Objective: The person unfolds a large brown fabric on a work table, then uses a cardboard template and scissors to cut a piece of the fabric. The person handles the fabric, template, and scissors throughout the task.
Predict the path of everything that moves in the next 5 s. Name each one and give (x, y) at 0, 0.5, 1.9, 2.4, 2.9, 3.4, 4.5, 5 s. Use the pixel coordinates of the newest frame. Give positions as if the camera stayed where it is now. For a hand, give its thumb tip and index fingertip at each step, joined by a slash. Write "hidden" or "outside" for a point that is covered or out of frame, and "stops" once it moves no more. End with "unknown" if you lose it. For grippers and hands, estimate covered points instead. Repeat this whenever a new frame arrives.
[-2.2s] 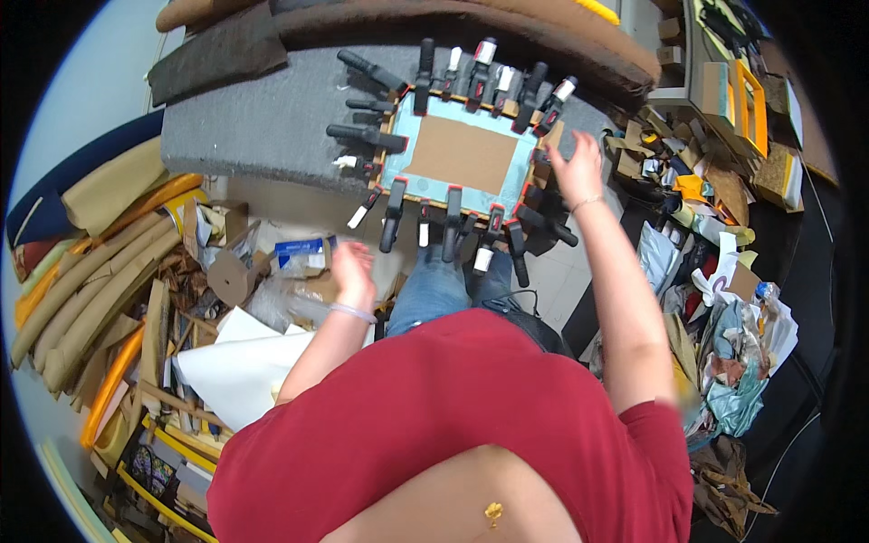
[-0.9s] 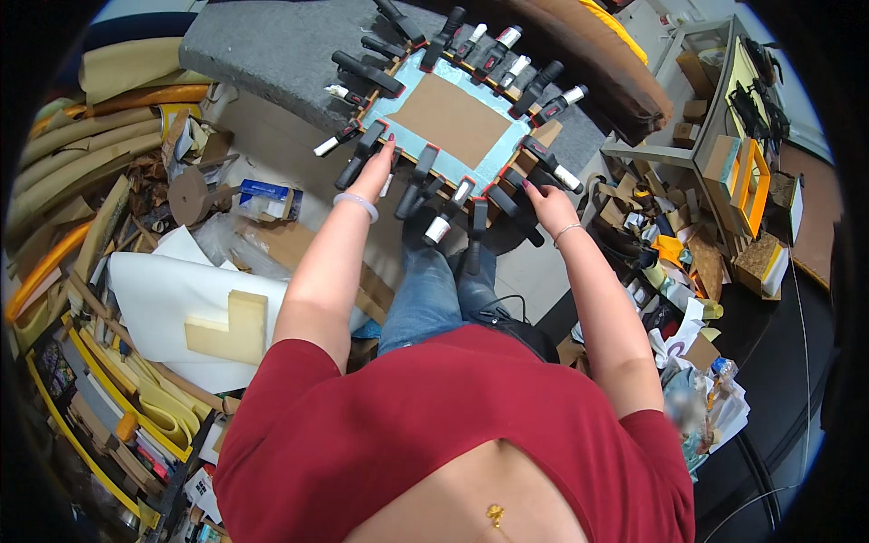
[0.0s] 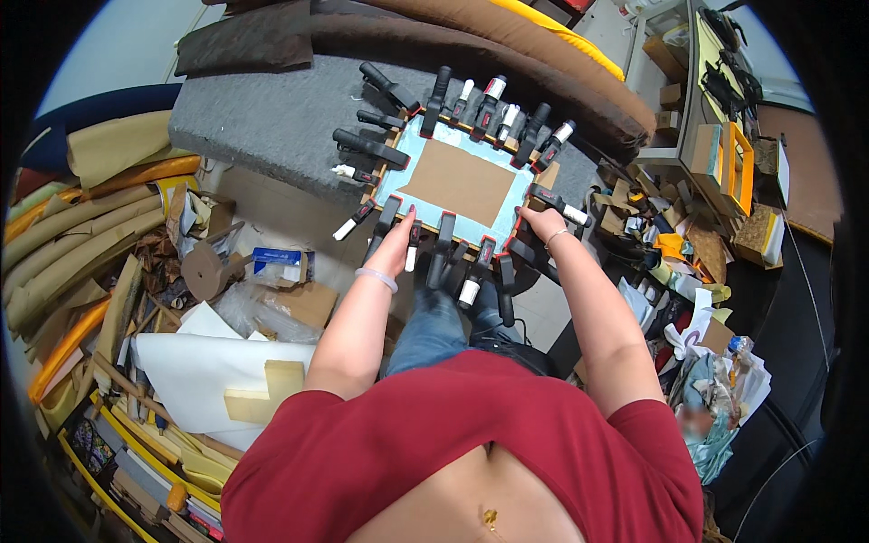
box with blue lining and black clamps: (460, 181) (460, 186) (468, 201) (633, 240) (691, 118) (657, 60) (648, 70) (681, 112)
stack of yellow-lined open boxes: (724, 166) (724, 166) (724, 166) (724, 166) (715, 176) (715, 158) (753, 103) (766, 74)
flat brown cardboard pieces: hidden hidden hidden (747, 231) (747, 231) (747, 231) hidden (730, 189)
left hand: (412, 208)/(424, 219) (410, 237)/(420, 239) (403, 261)/(418, 247) (604, 334)/(583, 299) (700, 169)/(668, 147) (657, 83)/(640, 81) (627, 67)/(618, 74) (649, 98)/(640, 106)
right hand: (517, 209)/(533, 222) (531, 210)/(551, 226) (676, 225)/(663, 231) (716, 250)/(702, 252) (713, 199)/(690, 209) (692, 175)/(674, 175) (724, 104)/(702, 109) (716, 194)/(715, 194)

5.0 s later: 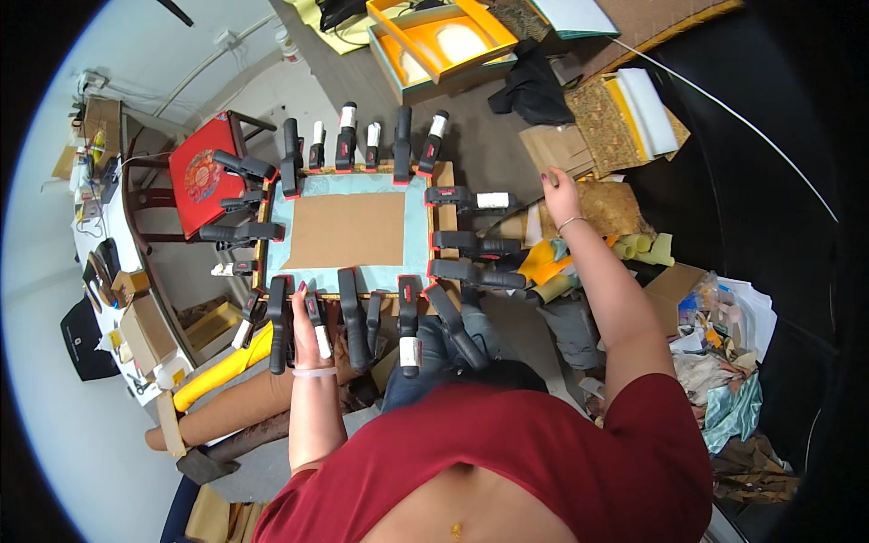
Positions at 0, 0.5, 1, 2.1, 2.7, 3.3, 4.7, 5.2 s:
box with blue lining and black clamps: (348, 231) (359, 230) (366, 219) (378, 195) (376, 200) (345, 236) stops
flat brown cardboard pieces: (554, 149) (523, 137) (522, 130) (518, 152) (518, 152) (518, 152) hidden hidden
dark brown patterned fabric roll: (251, 437) (251, 437) (251, 437) (251, 437) (251, 437) (251, 437) (251, 437) (223, 446)
left hand: (294, 290)/(307, 288) (308, 287)/(322, 282) (325, 277)/(339, 268) (331, 250)/(346, 252) (327, 264)/(339, 258) (287, 447)/(289, 418) (316, 531)/(313, 525) (254, 486)/(253, 480)
right hand: (538, 174)/(544, 168) (519, 169)/(554, 131) (516, 157)/(553, 117) (529, 227)/(531, 222) (525, 232)/(518, 232) (327, 484)/(295, 466) (269, 441)/(257, 434) (241, 441)/(228, 426)

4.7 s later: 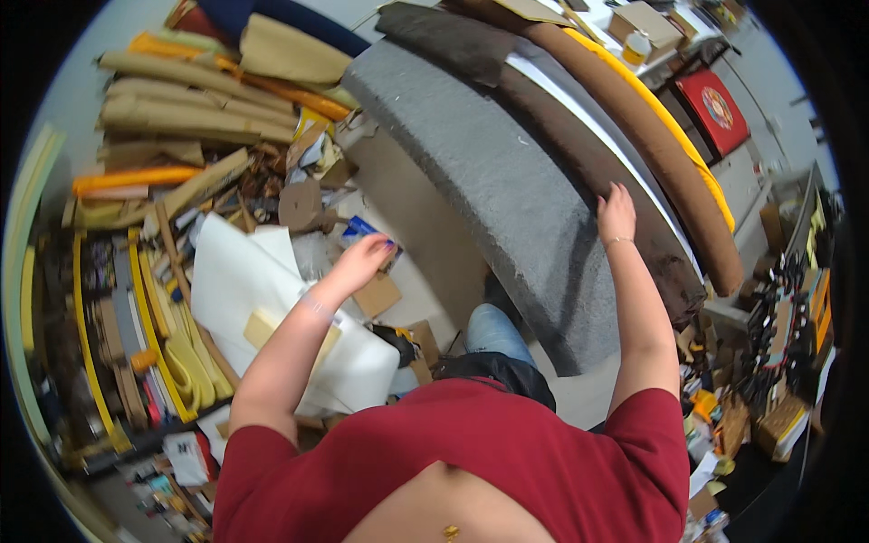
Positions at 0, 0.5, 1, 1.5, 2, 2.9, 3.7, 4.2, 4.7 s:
dark brown patterned fabric roll: (557, 129) (517, 95) (478, 67) (440, 91) (419, 98) (450, 103) (476, 127) (473, 141) (480, 152)
left hand: (388, 251)/(386, 240) (427, 125)/(418, 122) (419, 47)/(422, 57) (356, 72)/(360, 76) (329, 83)/(330, 84) (403, 67)/(412, 40) (430, 93)/(460, 73) (423, 96)/(459, 73) (436, 94)/(458, 75)
right hand: (602, 197)/(614, 183) (542, 132)/(562, 119) (558, 151)/(571, 139) (519, 173)/(540, 163) (518, 169)/(531, 161) (521, 170)/(532, 169) (545, 218)/(542, 218) (525, 240)/(527, 250) (519, 243)/(518, 248)

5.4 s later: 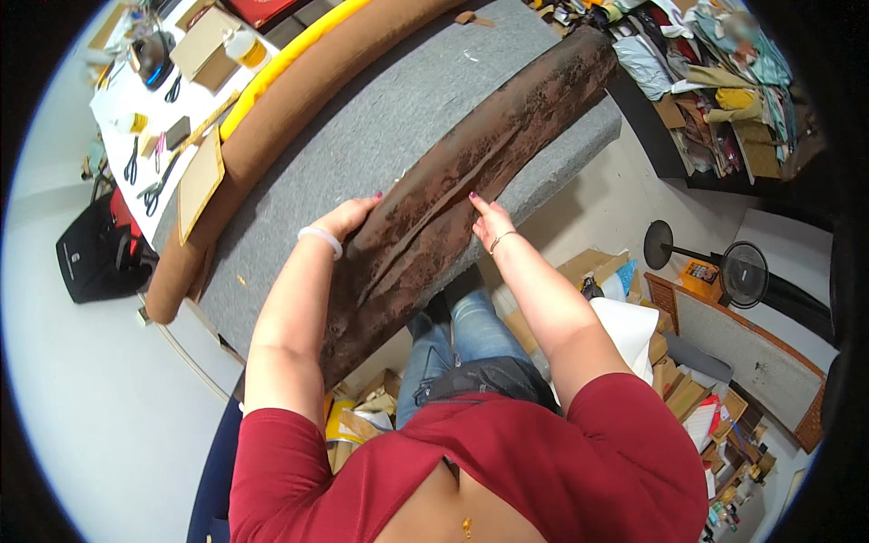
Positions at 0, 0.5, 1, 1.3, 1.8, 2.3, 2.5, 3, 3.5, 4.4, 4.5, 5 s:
dark brown patterned fabric roll: (441, 190) (471, 190) (481, 155) (497, 127) (494, 57) hidden (39, 170) (461, 257) (455, 245) (484, 216) (494, 216) (501, 200)
left hand: (383, 195)/(392, 214) (439, 221)/(424, 207) (419, 169)/(428, 178) (460, 102)/(454, 104) unknown
right hand: (470, 193)/(488, 203) (469, 210)/(459, 204) (521, 202)/(522, 210) (583, 147)/(580, 140) (400, 327)/(434, 263) (557, 138)/(626, 97) (633, 168)/(660, 137) (621, 174)/(621, 148) (582, 157)/(560, 166) (613, 143)/(586, 124) (636, 152)/(598, 127) (631, 115)/(598, 108)

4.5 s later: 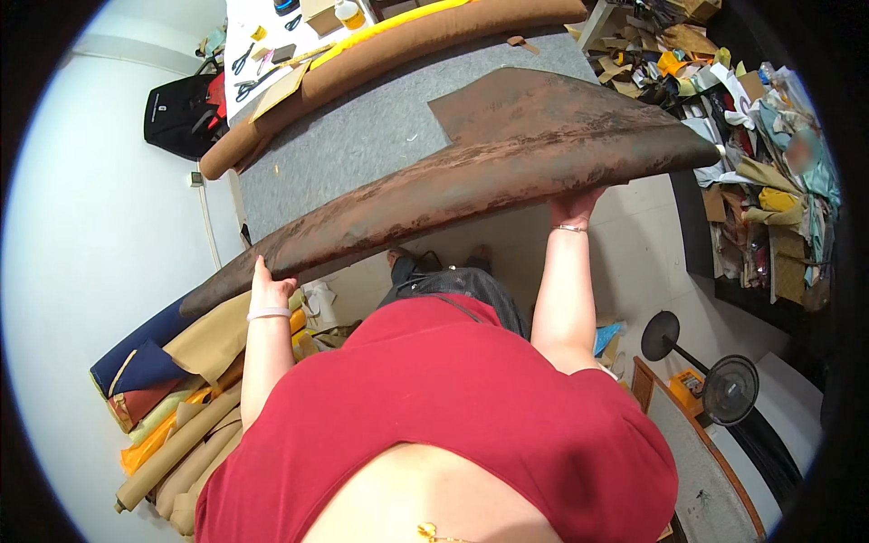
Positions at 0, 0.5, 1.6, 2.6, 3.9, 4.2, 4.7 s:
dark brown patterned fabric roll: (455, 179) (451, 158) (374, 202) (349, 278) (382, 158) (418, 145) (396, 126)
left hand: (258, 251)/(275, 252) (257, 260)/(286, 245) (266, 252)/(271, 225) (197, 326)/(191, 282) (192, 259)/(209, 235) (215, 255)/(233, 240) (180, 273)/(196, 245)
right hand: (607, 172)/(581, 145) (591, 124)/(575, 122) (626, 126)/(612, 138) (622, 119)/(605, 132) (697, 96)/(668, 83) (669, 62)/(650, 61) (672, 60)/(644, 51)

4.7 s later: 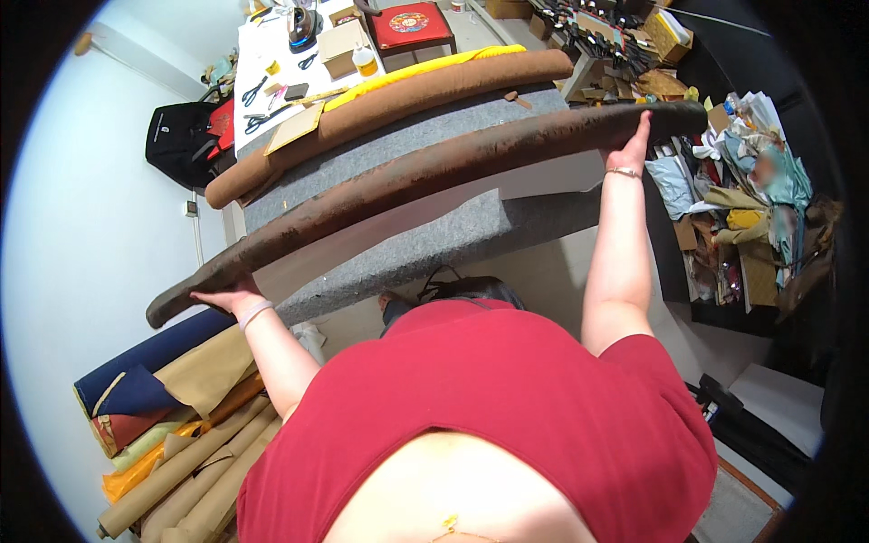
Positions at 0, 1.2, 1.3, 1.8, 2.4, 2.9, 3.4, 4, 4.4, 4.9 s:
dark brown patterned fabric roll: (428, 170) (416, 213) (405, 220) (391, 122) (367, 131) (400, 209) (410, 223) (383, 232) (355, 229) (352, 239)
left hand: (191, 293)/(205, 269) (195, 311)/(210, 285) (188, 315)/(203, 286) (186, 203)/(199, 198) (202, 221)/(213, 206) (290, 282)/(298, 278) (303, 297)/(308, 306) (289, 306)/(295, 322) (270, 308)/(266, 321) (265, 247)/(261, 251)
right hand: (648, 112)/(625, 106) (622, 138)/(612, 145) (609, 146)/(602, 154) (633, 59)/(624, 61) (666, 105)/(649, 98) (599, 184)/(594, 190) (590, 187)/(586, 203) (562, 195)/(591, 211) (488, 224)/(500, 248) (503, 221)/(524, 242)

